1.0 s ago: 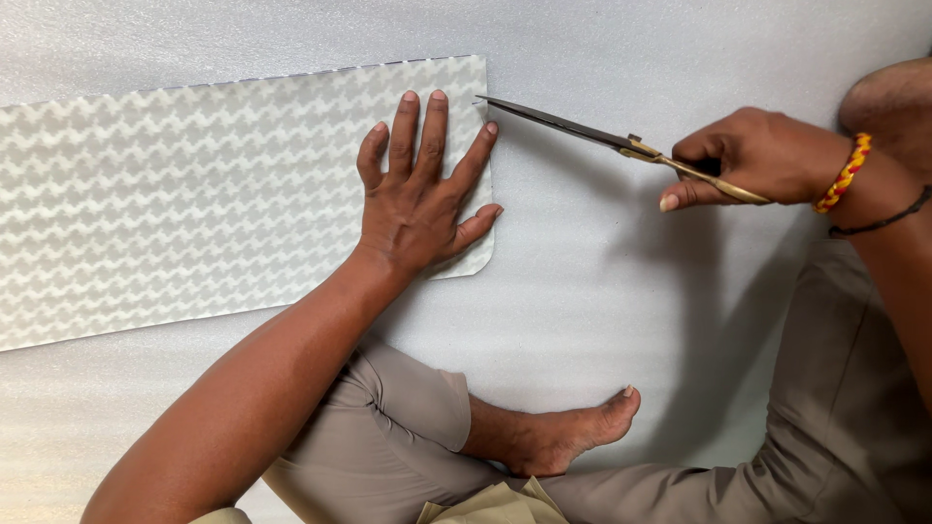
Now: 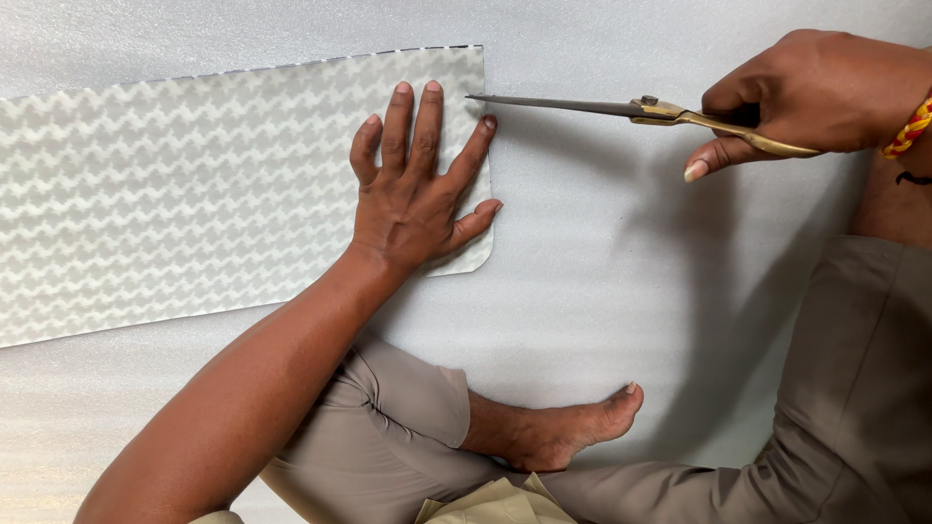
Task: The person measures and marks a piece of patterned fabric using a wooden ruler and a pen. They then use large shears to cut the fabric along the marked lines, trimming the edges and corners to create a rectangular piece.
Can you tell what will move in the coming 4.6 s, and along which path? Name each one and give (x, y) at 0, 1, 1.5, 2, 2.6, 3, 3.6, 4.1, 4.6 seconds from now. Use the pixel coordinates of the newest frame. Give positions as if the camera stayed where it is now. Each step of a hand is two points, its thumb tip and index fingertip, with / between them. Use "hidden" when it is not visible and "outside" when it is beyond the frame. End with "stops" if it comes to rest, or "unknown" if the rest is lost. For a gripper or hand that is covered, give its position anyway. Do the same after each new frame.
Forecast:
pale houndstooth fabric piece: (240, 194) (240, 194) (240, 194) (240, 194) (129, 230) (151, 265) (513, 190) (236, 191) (269, 136)
large brass-handled shears: (648, 111) (672, 142) (701, 158) (613, 248) (665, 203) (684, 225) stops
left hand: (500, 198)/(487, 128) (495, 193)/(488, 117) (505, 235)/(532, 203) (454, 141)/(459, 66) (414, 22)/(420, 23) (479, 46)/(483, 15) (202, 230)/(153, 229) (37, 185)/(153, 157) (147, 199)/(179, 210)
right hand: (702, 178)/(756, 152) (700, 209)/(748, 178) (687, 218)/(736, 200) (589, 293)/(619, 304) (647, 248)/(667, 237) (506, 149)/(537, 119) (868, 50)/(881, 61) (251, 291)/(238, 218) (544, 214)/(554, 193)

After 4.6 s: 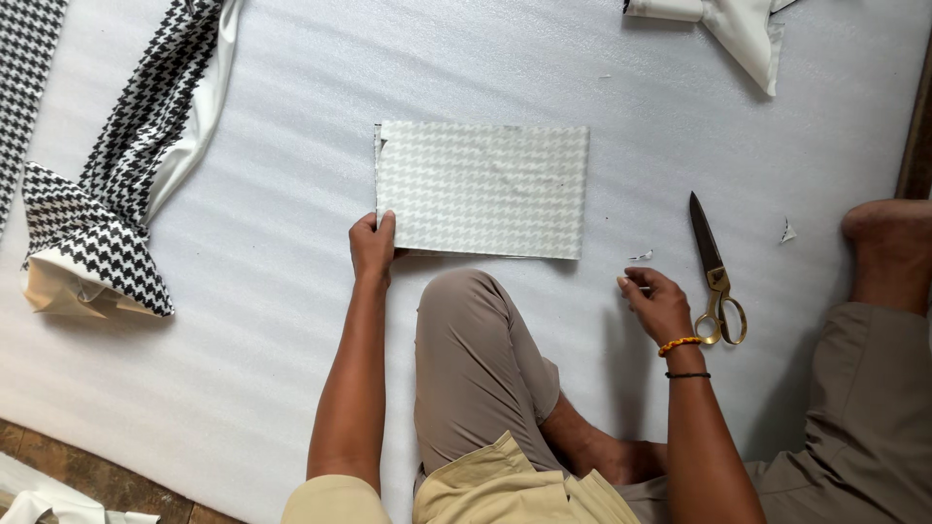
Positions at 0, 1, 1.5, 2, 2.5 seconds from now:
pale houndstooth fabric piece: (484, 189) (479, 186) (528, 193) (531, 182) outside
left hand: (391, 214)/(398, 227) (408, 197)/(396, 195) (505, 189)/(470, 175) (517, 160)/(516, 108) outside
right hand: (621, 280)/(627, 274) (607, 277)/(609, 277) (608, 277)/(608, 274) (619, 256)/(623, 251) (625, 246)/(629, 244)

